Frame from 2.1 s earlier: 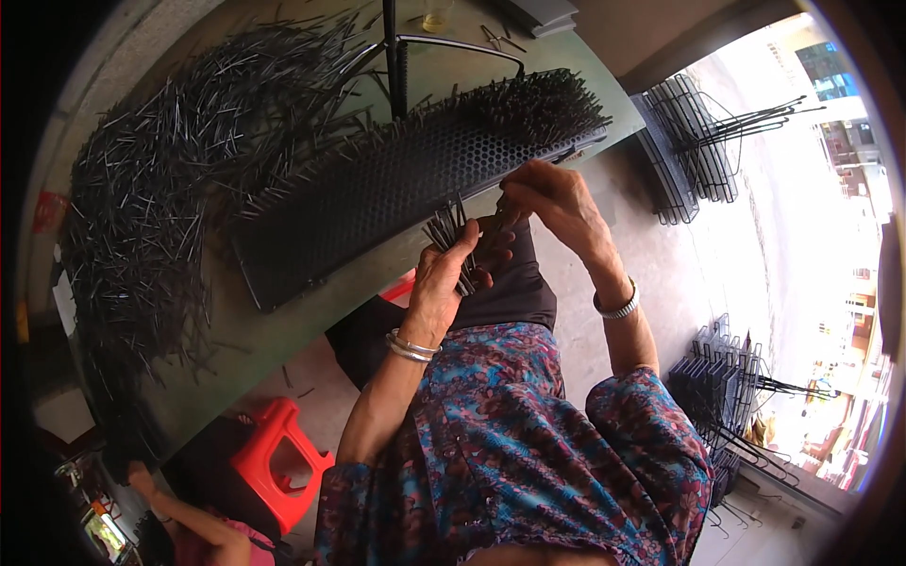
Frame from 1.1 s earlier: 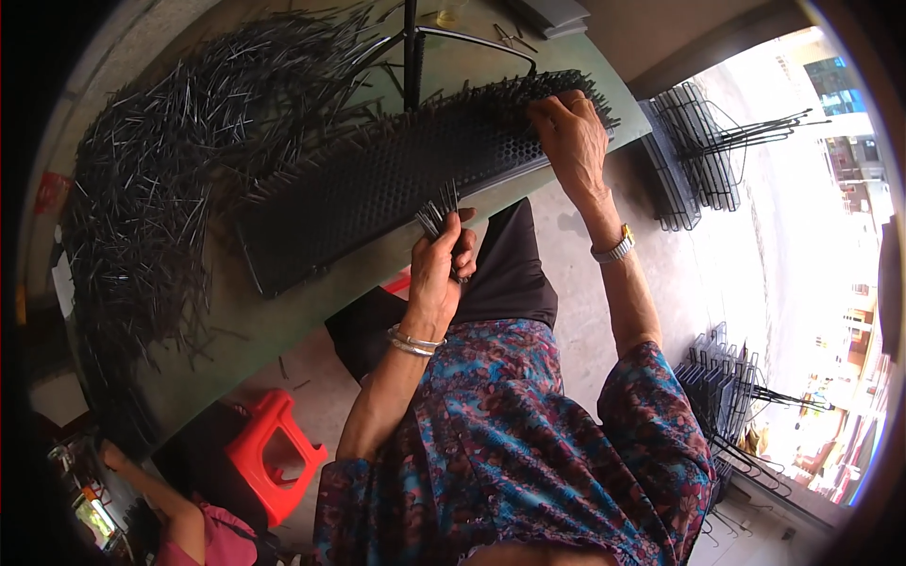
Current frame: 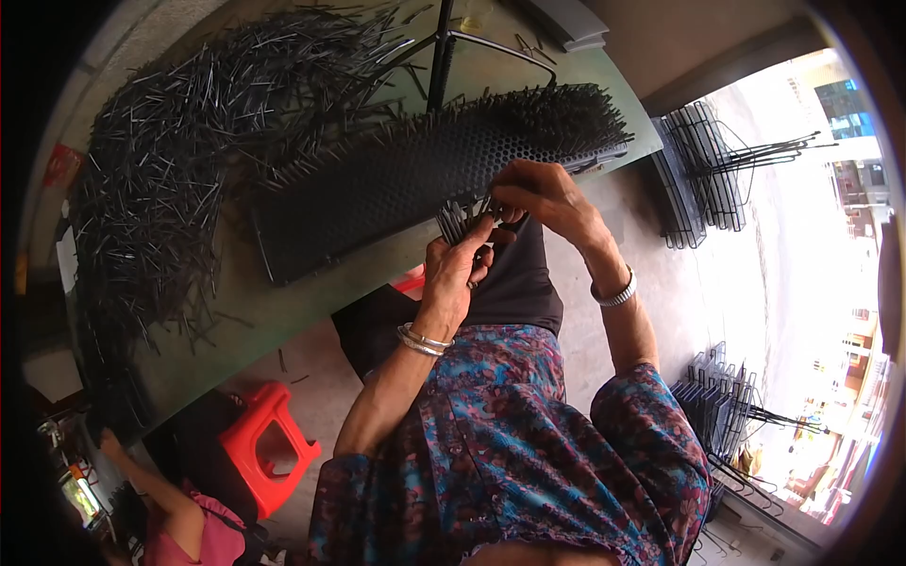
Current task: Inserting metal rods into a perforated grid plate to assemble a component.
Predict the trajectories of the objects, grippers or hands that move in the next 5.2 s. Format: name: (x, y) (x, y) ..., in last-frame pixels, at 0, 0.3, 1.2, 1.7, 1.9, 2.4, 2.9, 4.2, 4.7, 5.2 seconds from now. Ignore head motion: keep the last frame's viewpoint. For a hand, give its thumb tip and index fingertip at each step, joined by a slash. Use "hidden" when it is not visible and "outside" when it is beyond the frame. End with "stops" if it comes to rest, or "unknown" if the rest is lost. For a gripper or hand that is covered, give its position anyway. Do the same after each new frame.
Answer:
bundle of thin dark metal rods: (460, 233) (450, 229) (452, 227) (452, 223) (457, 224) (455, 225) (449, 229) (453, 223) (440, 227) (440, 223)
left hand: (485, 213)/(495, 221) (463, 205)/(479, 211) (461, 211)/(480, 215) (465, 207)/(487, 215) (479, 209)/(496, 222) (466, 207)/(487, 219) (457, 215)/(474, 221) (469, 208)/(486, 224) (445, 208)/(466, 221) (452, 212)/(470, 219)
right hand: (501, 191)/(499, 192) (537, 115)/(540, 112) (507, 101)/(506, 94) (480, 164)/(480, 163) (484, 188)/(482, 191) (549, 110)/(548, 106) (534, 105)/(532, 99) (490, 180)/(486, 182) (524, 99)/(526, 95) (509, 103)/(511, 99)

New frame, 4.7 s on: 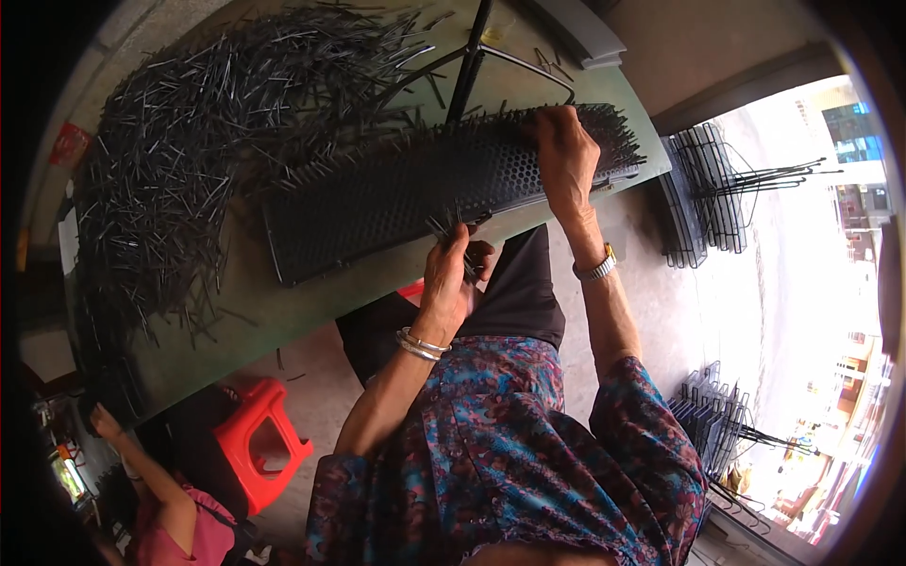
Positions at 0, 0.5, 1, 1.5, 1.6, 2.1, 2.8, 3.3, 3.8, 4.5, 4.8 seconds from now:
bundle of thin dark metal rods: (453, 238) (454, 234) (457, 230) (460, 232) (453, 229) (459, 230) (463, 222) (464, 223) (467, 226) (456, 224) (459, 221)
right hand: (545, 117)/(547, 114) (529, 120)/(530, 116) (501, 177)/(497, 166) (506, 195)/(501, 196) (517, 175)/(512, 175) (533, 122)/(536, 115) (510, 122)/(512, 115) (487, 184)/(485, 168) (487, 199)/(485, 197) (526, 120)/(529, 118) (529, 119)/(531, 120)

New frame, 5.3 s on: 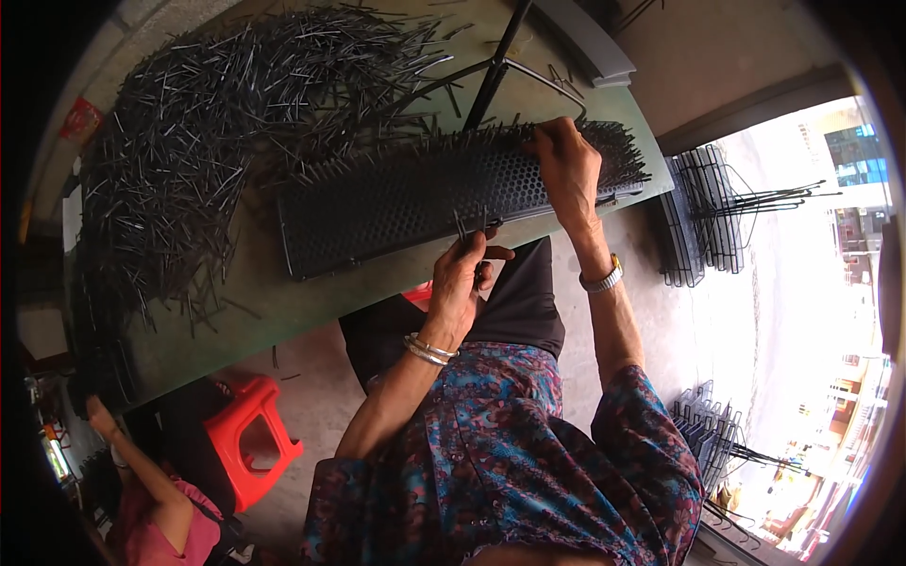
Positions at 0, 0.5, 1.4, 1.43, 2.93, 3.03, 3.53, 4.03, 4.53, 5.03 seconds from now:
bundle of thin dark metal rods: (471, 231) (472, 230) (474, 233) (473, 233) (473, 230) (473, 230) (475, 225) (476, 224) (493, 228) hidden
left hand: (480, 232)/(496, 233) (480, 234)/(495, 235) (484, 229)/(503, 232) (484, 229)/(503, 232) (480, 228)/(502, 245) (478, 227)/(501, 243) (479, 226)/(503, 241) (479, 227)/(503, 238) (492, 229)/(517, 245) (483, 224)/(502, 237)
right hand: (543, 131)/(545, 133) (530, 136)/(533, 132) (493, 208)/(487, 205) (494, 207)/(488, 206) (534, 131)/(535, 127) (535, 130)/(537, 126) (520, 132)/(519, 126) (510, 151)/(510, 137) (493, 210)/(491, 212) (529, 143)/(530, 140)

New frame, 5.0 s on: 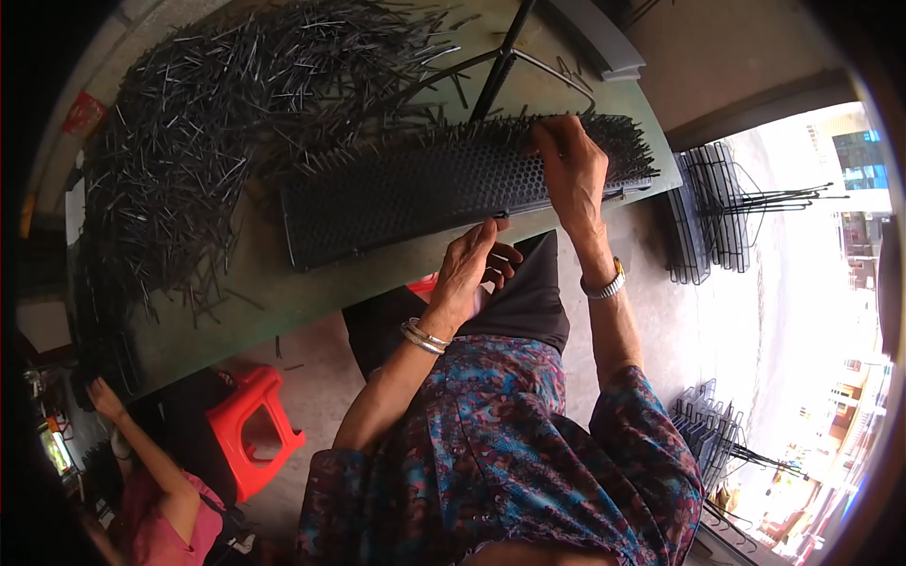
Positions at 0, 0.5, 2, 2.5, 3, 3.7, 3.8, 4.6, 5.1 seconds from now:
black perforated grid plate with hanger frame: (466, 184) (466, 184) (483, 183) (487, 178) (454, 178) stops
left hand: (489, 215)/(508, 229) (482, 221)/(503, 237) (288, 248)/(280, 244) (326, 252)/(320, 250) (316, 247)/(317, 242) (319, 208)/(295, 191) (310, 200)/(292, 186) (295, 157)/(299, 155) (290, 144)/(300, 148)
right hand: (538, 134)/(538, 131) (524, 122)/(527, 121) (502, 215)/(499, 224) (531, 204)/(528, 207) (484, 149)/(493, 159) (364, 161)/(313, 116) (355, 158)/(313, 112) (320, 136)/(327, 122) (301, 143)/(311, 141)

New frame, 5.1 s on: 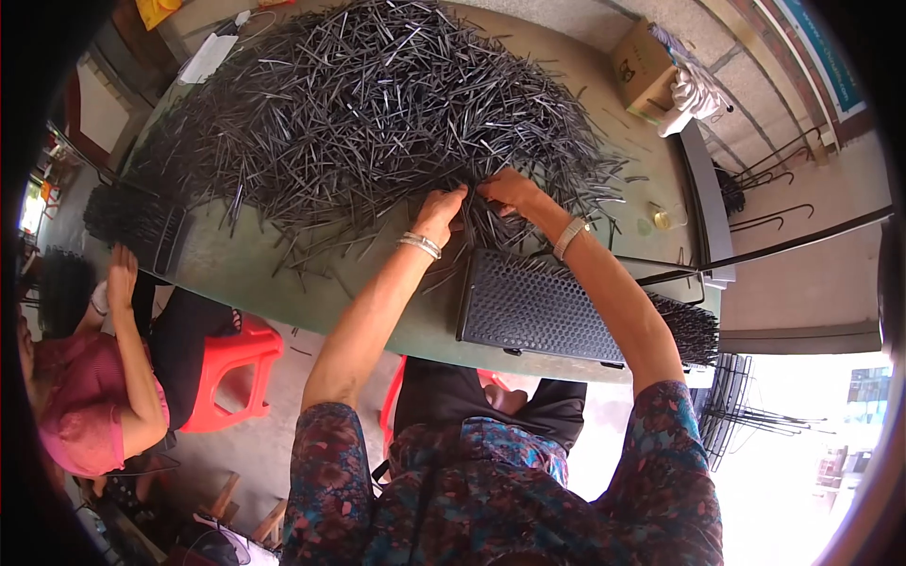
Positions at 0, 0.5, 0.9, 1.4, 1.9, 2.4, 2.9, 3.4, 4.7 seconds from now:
thick bundle of thin dark metal rods: (469, 198) (472, 184) (469, 169) (464, 147) (458, 157) (420, 159) (449, 191) (442, 202) (401, 229)
left hand: (466, 185)/(468, 193) (465, 160)/(477, 169) (461, 132)/(473, 139) (450, 107)/(455, 122) (452, 124)/(445, 125) (445, 160)/(432, 148) (463, 209)/(447, 187) (462, 216)/(448, 194) (418, 228)/(413, 224)
right hand: (473, 190)/(478, 193) (472, 181)/(473, 187) (473, 148)/(476, 154) (506, 152)/(495, 171) (490, 164)/(479, 172) (451, 176)/(464, 162) (424, 181)/(438, 173) (451, 156)/(436, 172) (568, 250)/(541, 198)

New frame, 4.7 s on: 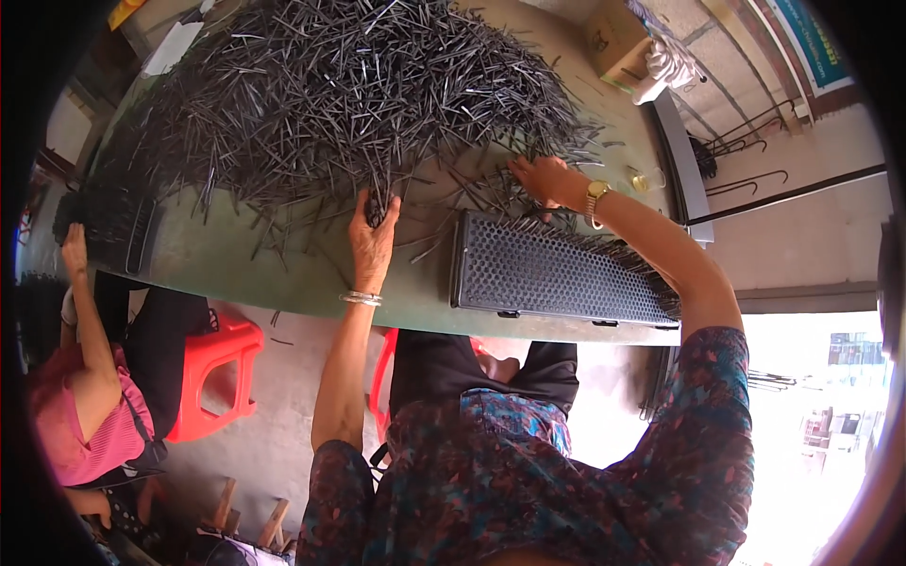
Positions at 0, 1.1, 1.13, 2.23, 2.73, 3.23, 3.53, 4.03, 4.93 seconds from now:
thick bundle of thin dark metal rods: (378, 202) (402, 208) (401, 209) (424, 152) (384, 171) (385, 185) (370, 183) (384, 202) (399, 228)
left hand: (396, 200)/(390, 197) (421, 188)/(419, 189) (418, 188)/(417, 188) (406, 125)/(423, 119) (355, 147)/(386, 143) (372, 154)/(379, 148) (387, 166)/(377, 158) (411, 195)/(384, 175) (418, 221)/(405, 210)
right hand: (545, 215)/(515, 164) (547, 208)/(540, 178) (546, 207)/(541, 180) (413, 124)/(429, 126) (387, 180)/(376, 154) (388, 164)/(385, 160) (391, 162)/(394, 160) (371, 177)/(375, 180) (402, 193)/(398, 182)

